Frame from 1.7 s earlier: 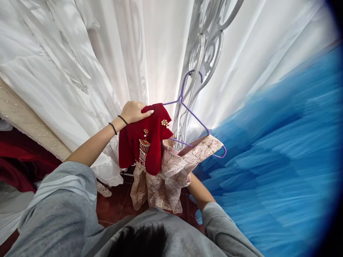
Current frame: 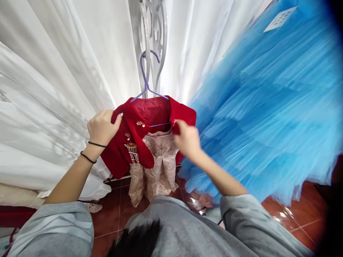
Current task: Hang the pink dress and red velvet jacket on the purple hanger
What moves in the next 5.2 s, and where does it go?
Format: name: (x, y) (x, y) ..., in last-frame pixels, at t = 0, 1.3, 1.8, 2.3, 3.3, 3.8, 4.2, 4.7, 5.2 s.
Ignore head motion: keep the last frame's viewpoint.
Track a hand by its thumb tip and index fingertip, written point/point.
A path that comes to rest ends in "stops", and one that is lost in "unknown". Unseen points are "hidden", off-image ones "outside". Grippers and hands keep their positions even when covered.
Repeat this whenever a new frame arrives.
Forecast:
red velvet jacket: (147, 132) (154, 129) (152, 132) (152, 130) (154, 129) (153, 128) (152, 128) (153, 131) (148, 132)
left hand: (119, 115)/(114, 119) (155, 105)/(152, 112) (135, 118)/(134, 124) (144, 113)/(142, 118) (138, 120)/(138, 121) (134, 122)/(133, 125) (135, 124)/(132, 128) (121, 105)/(117, 92) (120, 114)/(119, 108)
right hand: (177, 130)/(174, 121) (191, 124)/(188, 126) (154, 125)/(146, 120) (159, 132)/(158, 134) (179, 152)/(180, 150) (171, 154)/(175, 158) (171, 156)/(174, 159) (171, 116)/(173, 103) (166, 89)/(167, 96)

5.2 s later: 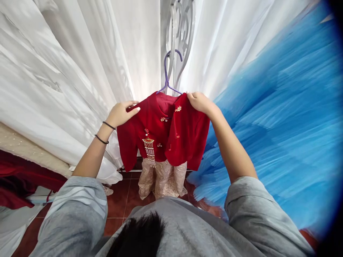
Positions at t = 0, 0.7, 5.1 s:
red velvet jacket: (163, 128) (162, 127) (164, 207)
left hand: (140, 109)/(140, 104) (154, 106)/(152, 91) (124, 131)/(129, 126)
right hand: (187, 88)/(186, 96) (187, 135)/(175, 137) (205, 140)/(203, 137)

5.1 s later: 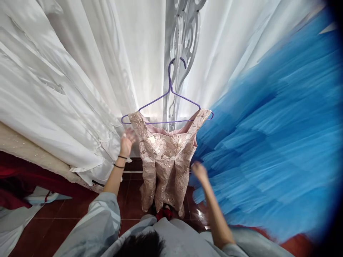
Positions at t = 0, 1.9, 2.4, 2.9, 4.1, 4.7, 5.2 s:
pink brocade dress: (166, 161) hidden hidden (163, 190) (163, 154) (175, 150) (173, 153)

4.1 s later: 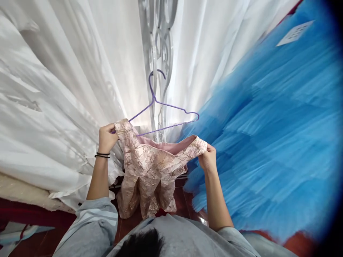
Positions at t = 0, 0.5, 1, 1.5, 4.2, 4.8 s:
red velvet jacket: (161, 213) hidden hidden hidden (161, 200) (153, 206)
pink brocade dress: (153, 168) (167, 160) (163, 164) (164, 165) (156, 168) (156, 168)
right hand: (195, 145)/(196, 141) (206, 123)/(206, 119) (196, 119)/(194, 118) (194, 119)/(192, 120) (166, 181)/(167, 181) (202, 187)/(191, 162)

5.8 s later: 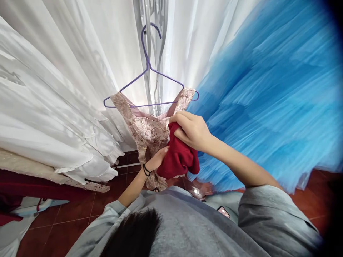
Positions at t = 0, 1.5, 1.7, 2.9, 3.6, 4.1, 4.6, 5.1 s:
red velvet jacket: (178, 156) (174, 144) (157, 150) (154, 156) (98, 152) (97, 128) (120, 113) (130, 122)
pink brocade dress: (153, 137) (153, 137) (153, 137) (153, 137) (153, 142) (143, 146) (149, 145) (142, 154)
left hand: (169, 153)/(176, 150) (118, 137)/(109, 137) (112, 133)/(105, 132) (112, 140)/(111, 141) (71, 101)/(67, 100) (100, 78)/(96, 78) (143, 101)/(137, 91) (98, 102)/(100, 110)
right hand: (178, 125)/(170, 125) (210, 108)/(211, 109) (200, 116)/(192, 116) (190, 137)/(181, 140) (181, 89)/(184, 82) (174, 92)/(177, 102) (176, 94)/(181, 104) (174, 93)/(176, 94)

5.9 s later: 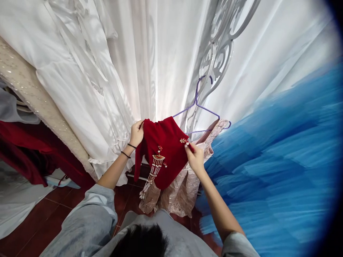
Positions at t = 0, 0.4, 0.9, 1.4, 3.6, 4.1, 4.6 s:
red velvet jacket: (162, 148) (154, 144) (141, 132) (153, 130) (154, 142) (153, 149) (161, 146)
left hand: (146, 122)/(149, 126) (136, 112)/(137, 119) (115, 101)/(117, 113) (130, 111)/(126, 121) (164, 120)/(160, 117) (163, 123)/(159, 119) (165, 123)/(161, 121)
right hand: (184, 145)/(182, 146) (172, 112)/(182, 119) (147, 102)/(151, 104) (181, 93)/(186, 90) unknown

